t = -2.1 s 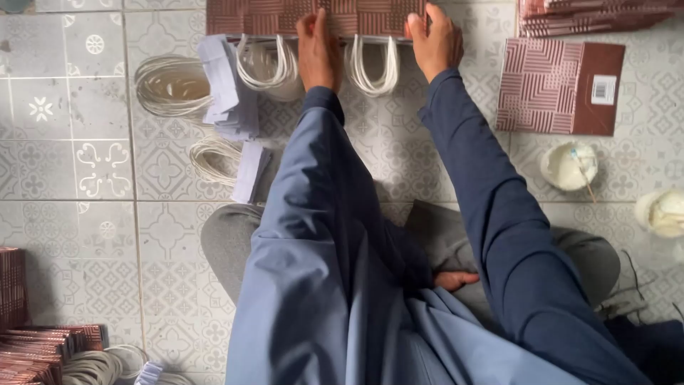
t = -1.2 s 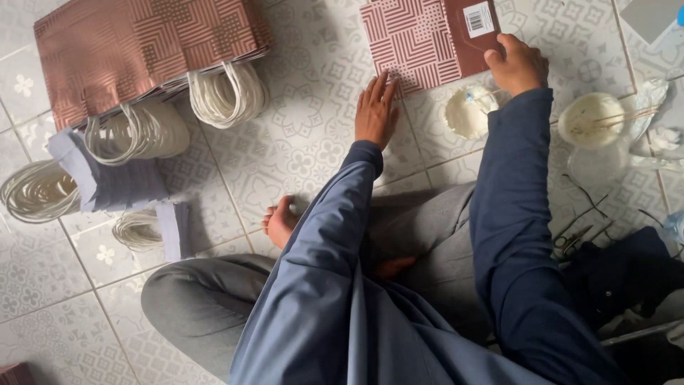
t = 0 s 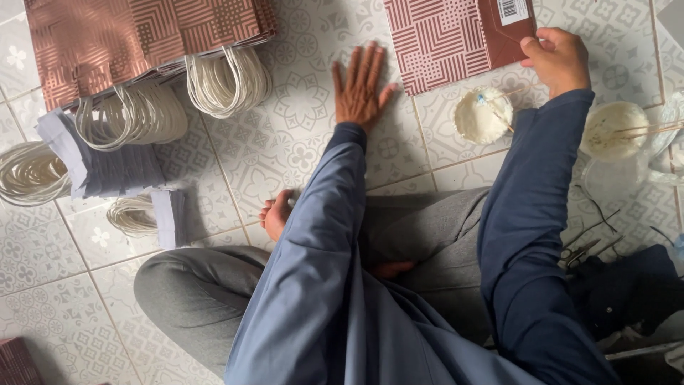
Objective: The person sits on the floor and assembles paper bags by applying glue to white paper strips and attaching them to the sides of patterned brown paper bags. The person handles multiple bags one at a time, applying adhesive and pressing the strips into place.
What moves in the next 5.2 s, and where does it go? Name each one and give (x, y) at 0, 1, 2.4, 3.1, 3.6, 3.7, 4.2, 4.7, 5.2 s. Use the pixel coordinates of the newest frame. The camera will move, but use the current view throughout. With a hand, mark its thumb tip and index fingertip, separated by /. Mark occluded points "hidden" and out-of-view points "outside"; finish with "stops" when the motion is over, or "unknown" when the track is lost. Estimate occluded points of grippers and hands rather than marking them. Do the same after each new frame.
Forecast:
patterned brown paper bag: (462, 34) (458, 27) (303, 148) (285, 161) stops
small bundle of white handles with paper strips: (150, 217) (150, 217) (150, 217) (150, 217) (158, 211) (155, 213) (162, 206) (191, 195) (192, 197)
left hand: (400, 87)/(382, 48) (402, 102)/(403, 72) (265, 203)/(240, 179) (219, 207)/(207, 201) (158, 211)/(137, 215) (159, 214)/(142, 213) (165, 210)/(143, 208) (178, 204)/(160, 204) (173, 201)/(163, 202)
right hand: (527, 38)/(538, 30) (523, 16)/(525, 18) (285, 208)/(266, 189) (279, 205)/(261, 197) (173, 216)/(168, 189) (173, 216)/(166, 194) (168, 209)/(177, 189) (203, 184)/(194, 162) (204, 188)/(188, 168)

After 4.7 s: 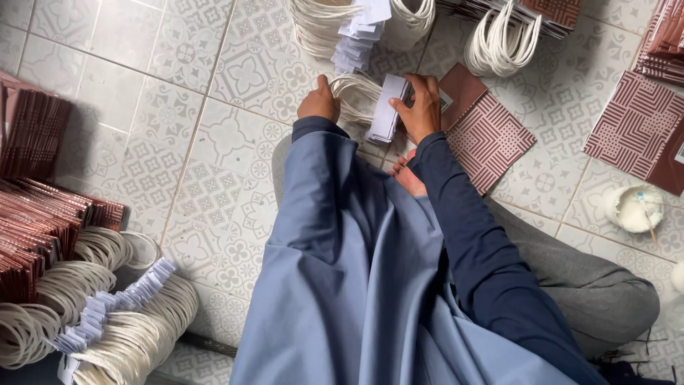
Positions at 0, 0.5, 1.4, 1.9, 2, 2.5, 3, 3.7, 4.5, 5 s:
white cord handle with paper strip: hidden hidden (536, 153) (582, 186) (582, 186) (580, 188) (589, 191) (574, 187) stops
thin wooden glue stick: (649, 219) (649, 219) (649, 219) (648, 216) (661, 213) (655, 209) (679, 207) (650, 195) (589, 189) (584, 202)
left hand: (340, 100)/(325, 88) (335, 95)/(326, 89) (475, 135)/(467, 138) (531, 176)/(534, 150) (542, 188)/(562, 165) (542, 196)/(561, 179) (550, 199)/(576, 178) (539, 190)/(549, 176) (536, 195)/(554, 173) (537, 194)/(554, 173)
right hand: (393, 100)/(407, 77) (397, 104)/(409, 78) (559, 145)/(578, 124) (655, 234)/(667, 228) (664, 228)/(680, 220) (677, 217)/(672, 212) outside outside (610, 187)/(608, 183) (608, 203)/(603, 199)

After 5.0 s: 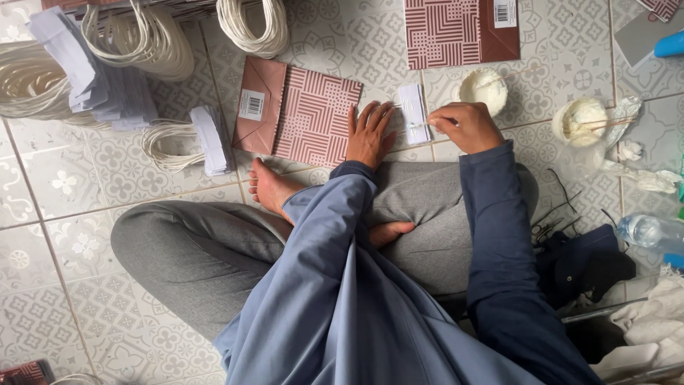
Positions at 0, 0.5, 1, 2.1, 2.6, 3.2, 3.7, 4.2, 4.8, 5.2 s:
white cord handle with paper strip: (413, 114) (414, 114) (414, 115) (415, 114) (415, 114) (416, 114) (415, 113) (415, 115) (416, 111) (437, 86)
thin wooden glue stick: (421, 124) (424, 90) (427, 118) (434, 135) (429, 114) (424, 89) (434, 85) (502, 90) (504, 96) (504, 96)
left hand: (395, 133)/(393, 108) (396, 134)/(394, 107) (396, 134)/(394, 108) (396, 135)/(395, 108) (396, 134)/(395, 109) (397, 133)/(395, 108) (396, 134)/(394, 107) (396, 131)/(395, 109) (399, 127)/(394, 126) (418, 116)/(415, 116)
right hand: (434, 117)/(428, 116) (436, 86)/(430, 84) (437, 107)/(433, 107) (443, 122)/(441, 124) (445, 112)/(439, 112) (434, 88)/(427, 86) (449, 87)/(444, 83) (528, 96)/(523, 84) (544, 92)/(553, 75) (444, 104)/(446, 90)

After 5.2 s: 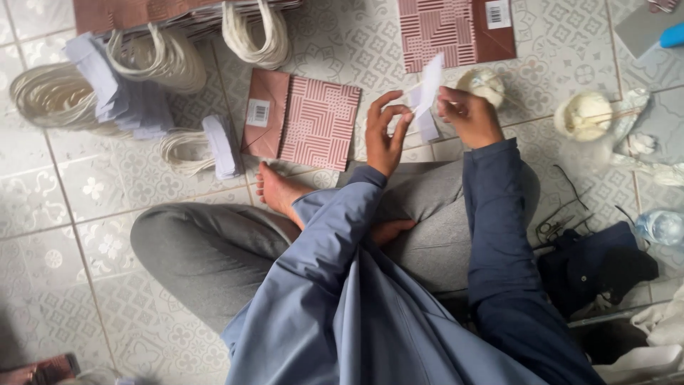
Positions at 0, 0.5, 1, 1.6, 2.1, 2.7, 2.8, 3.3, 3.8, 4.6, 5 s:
white cord handle with paper strip: (429, 86) (398, 65) (374, 103) (350, 137) (348, 136) (349, 130) stops
left hand: (411, 114)/(408, 115) (337, 133)/(329, 118) (342, 133)/(337, 132) (323, 132)/(320, 129) (317, 131)/(313, 130) (332, 131)/(332, 129) (334, 130)/(333, 129) (339, 135)/(337, 133) stops
right hand: (438, 103)/(440, 90) (418, 81)/(416, 71) (406, 100)/(406, 93) (352, 134)/(351, 131) (374, 127)/(372, 118) (367, 114)/(362, 111) (367, 114)/(362, 112) (368, 115)/(365, 118) stops

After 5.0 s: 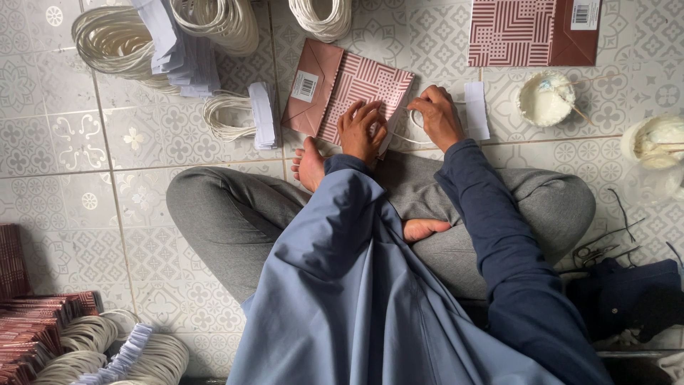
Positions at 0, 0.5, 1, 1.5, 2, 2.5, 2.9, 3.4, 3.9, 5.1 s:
patterned brown paper bag: (347, 96) (347, 97) (348, 97) (348, 95) (348, 95) (346, 93) (346, 92) (350, 86) (327, 89) (348, 94)
white cord handle with paper strip: (398, 122) (398, 122) (400, 123) (406, 124) (415, 122) (409, 125) stops
left hand: (385, 127)/(382, 126) (385, 128)/(382, 125) (386, 129)/(390, 120) (398, 113)/(400, 101) (406, 116)/(409, 89) (409, 116)/(411, 88) (411, 117)/(413, 87) (414, 114)/(416, 85) (309, 113)/(313, 85) (465, 143)/(469, 122)
right hand: (417, 104)/(410, 111) (418, 105)/(410, 111) (418, 103)/(410, 111) (419, 101)/(408, 107) (435, 108)/(439, 111) (403, 75)/(401, 66) (406, 73)/(409, 67) (409, 66)/(414, 63) (373, 116)/(371, 112) (573, 106)/(587, 94)

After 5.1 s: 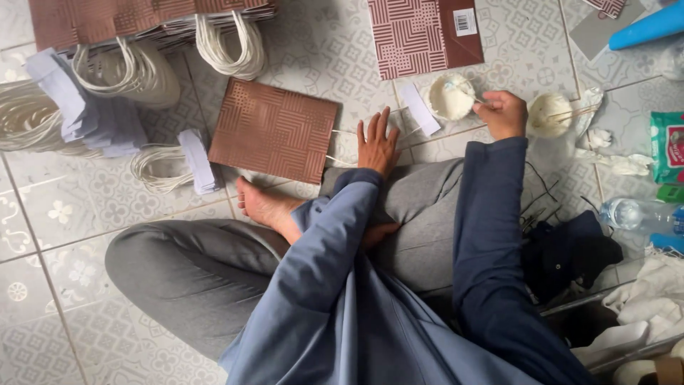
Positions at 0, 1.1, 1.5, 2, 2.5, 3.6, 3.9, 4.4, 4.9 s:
white cord handle with paper strip: (420, 109) (397, 114) stops
thin wooden glue stick: (470, 96) (459, 95) (456, 84) (402, 107) (393, 95) (407, 117) (404, 106) (413, 126) (405, 118)
left hand: (396, 153)/(394, 135) (387, 136)/(384, 113) (383, 139)/(388, 128) stops
right hand: (474, 106)/(482, 94) (467, 90)/(468, 85) (477, 77)/(480, 74) (404, 97)/(405, 94) (397, 89)/(397, 86) (410, 108)/(409, 106) (410, 96)/(408, 93) (418, 115)/(417, 111) (411, 113)/(411, 112)

